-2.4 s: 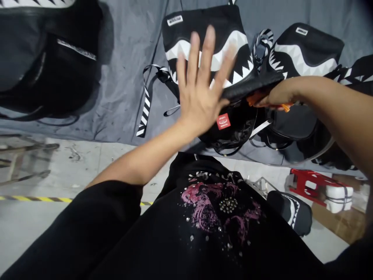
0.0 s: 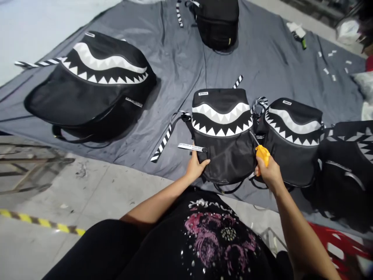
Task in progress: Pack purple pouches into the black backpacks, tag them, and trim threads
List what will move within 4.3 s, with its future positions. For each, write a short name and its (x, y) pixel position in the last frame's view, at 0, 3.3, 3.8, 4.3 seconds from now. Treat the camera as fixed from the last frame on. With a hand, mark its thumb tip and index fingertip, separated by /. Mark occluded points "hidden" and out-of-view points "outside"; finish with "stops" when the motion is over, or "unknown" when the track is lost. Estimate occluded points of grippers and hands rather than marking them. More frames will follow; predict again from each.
black shark-mouth backpack: (223, 136) (126, 32) stops
black shark-mouth backpack: (291, 142) hidden (215, 106) (213, 122)
orange air blow gun: hidden (236, 172) (250, 191) (255, 157)

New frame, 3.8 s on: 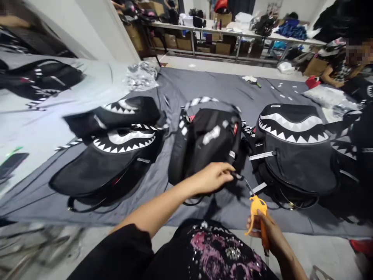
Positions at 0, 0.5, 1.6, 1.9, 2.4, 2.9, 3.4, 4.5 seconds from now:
black shark-mouth backpack: (207, 148) (208, 157) (206, 157) (207, 158) (209, 161) (211, 160) (213, 155) (212, 157)
orange air blow gun: (258, 210) (249, 177) (240, 139) (255, 158) (255, 149) (248, 199) (238, 195) (234, 250)
left hand: (230, 172)/(233, 167) (199, 173)/(192, 162) (227, 190)/(222, 170) (217, 173)/(219, 162) (209, 173)/(213, 174) (182, 175)/(187, 174) (186, 169)/(201, 176) (193, 168)/(208, 175)
right hand: (256, 207)/(252, 213) (245, 184)/(249, 184) (237, 141)/(248, 138) (254, 163)/(262, 161) (251, 159)/(260, 155) (248, 203)/(255, 198) (234, 200)/(240, 201) (231, 251)/(235, 254)

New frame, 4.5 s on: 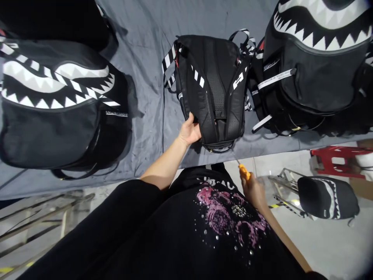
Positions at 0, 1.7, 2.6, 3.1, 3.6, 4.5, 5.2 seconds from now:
black shark-mouth backpack: (212, 92) (225, 96) (222, 86) (200, 71) (189, 77) (217, 87) (221, 86)
orange air blow gun: (244, 173) (259, 137) (257, 134) hidden hidden (242, 125) (261, 124)
left hand: (190, 111)/(209, 117) (208, 150)/(207, 135) (242, 107)/(234, 105) (209, 84)/(208, 87) (206, 94)/(201, 97) (184, 74)/(186, 87) (198, 77)/(197, 87)
right hand: (242, 174)/(244, 175) (257, 142)/(255, 141) (253, 138)/(253, 137) unknown

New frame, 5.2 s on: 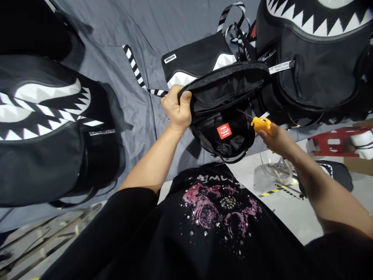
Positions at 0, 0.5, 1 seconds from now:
orange air blow gun: (262, 125) (273, 148) (270, 145)
left hand: (187, 91)/(187, 97) (187, 92)/(188, 98) (215, 137)/(212, 128)
right hand: (260, 132)/(262, 131) (267, 153)/(272, 155) (268, 145)/(269, 151)

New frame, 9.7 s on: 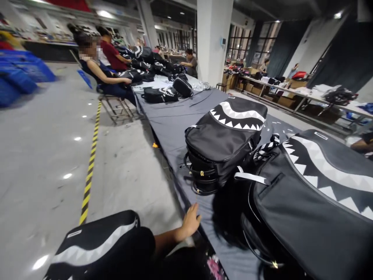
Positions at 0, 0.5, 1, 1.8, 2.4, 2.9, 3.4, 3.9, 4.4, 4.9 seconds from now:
left hand: (200, 217)/(199, 205) (236, 263)/(245, 261) unknown

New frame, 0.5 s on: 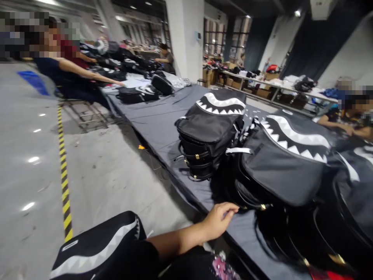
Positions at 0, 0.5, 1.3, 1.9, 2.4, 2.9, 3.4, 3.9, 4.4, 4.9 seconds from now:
bunch of shiny red tags: hidden (356, 268) (372, 262) outside outside outside outside outside stops
single red hang tag: hidden hidden (353, 217) (353, 217) (353, 217) (343, 212) outside outside outside outside
left hand: (233, 211)/(239, 209) outside (365, 241)/(354, 233) outside outside outside outside outside outside outside

